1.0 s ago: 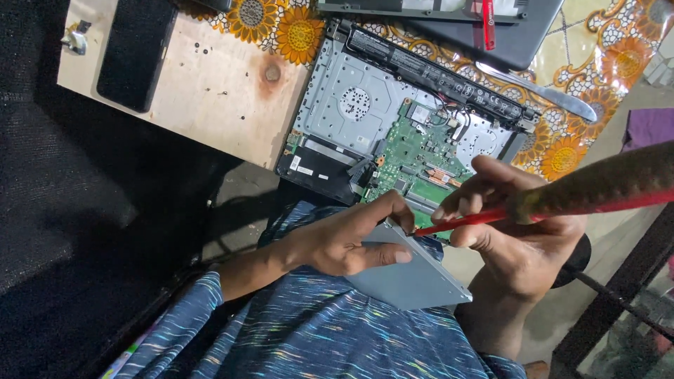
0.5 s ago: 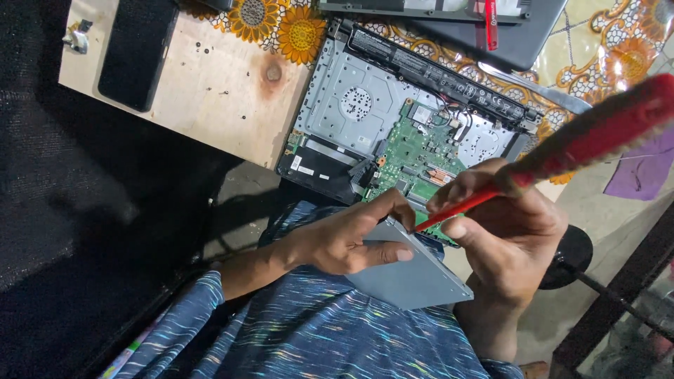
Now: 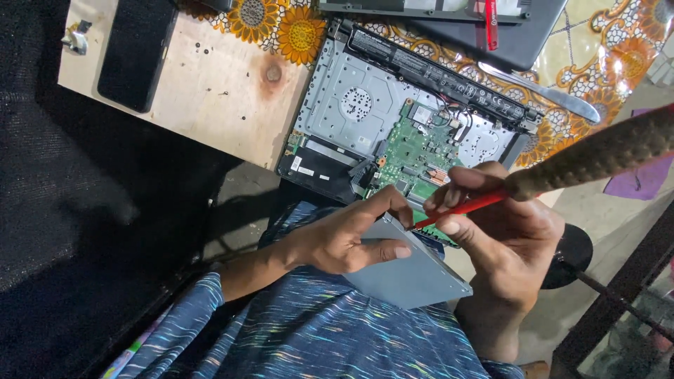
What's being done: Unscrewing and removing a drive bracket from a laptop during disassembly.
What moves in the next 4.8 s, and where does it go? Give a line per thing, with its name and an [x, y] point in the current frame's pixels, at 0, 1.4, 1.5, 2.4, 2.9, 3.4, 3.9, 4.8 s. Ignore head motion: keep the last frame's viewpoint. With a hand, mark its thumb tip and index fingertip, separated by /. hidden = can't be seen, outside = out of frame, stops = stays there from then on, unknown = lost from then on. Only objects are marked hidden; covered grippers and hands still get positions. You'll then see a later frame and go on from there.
left hand: [404, 251]/[396, 219] [399, 230]/[409, 202] [395, 214]/[408, 188] [387, 179]/[397, 145] [388, 179]/[396, 147] [385, 178]/[399, 149] [379, 178]/[373, 181] [378, 181]/[391, 189]
right hand: [442, 219]/[460, 175] [461, 189]/[483, 144] [460, 177]/[481, 138] [419, 136]/[436, 118] [421, 134]/[439, 122] [424, 133]/[446, 130] [438, 138]/[457, 138] [424, 164]/[441, 160]

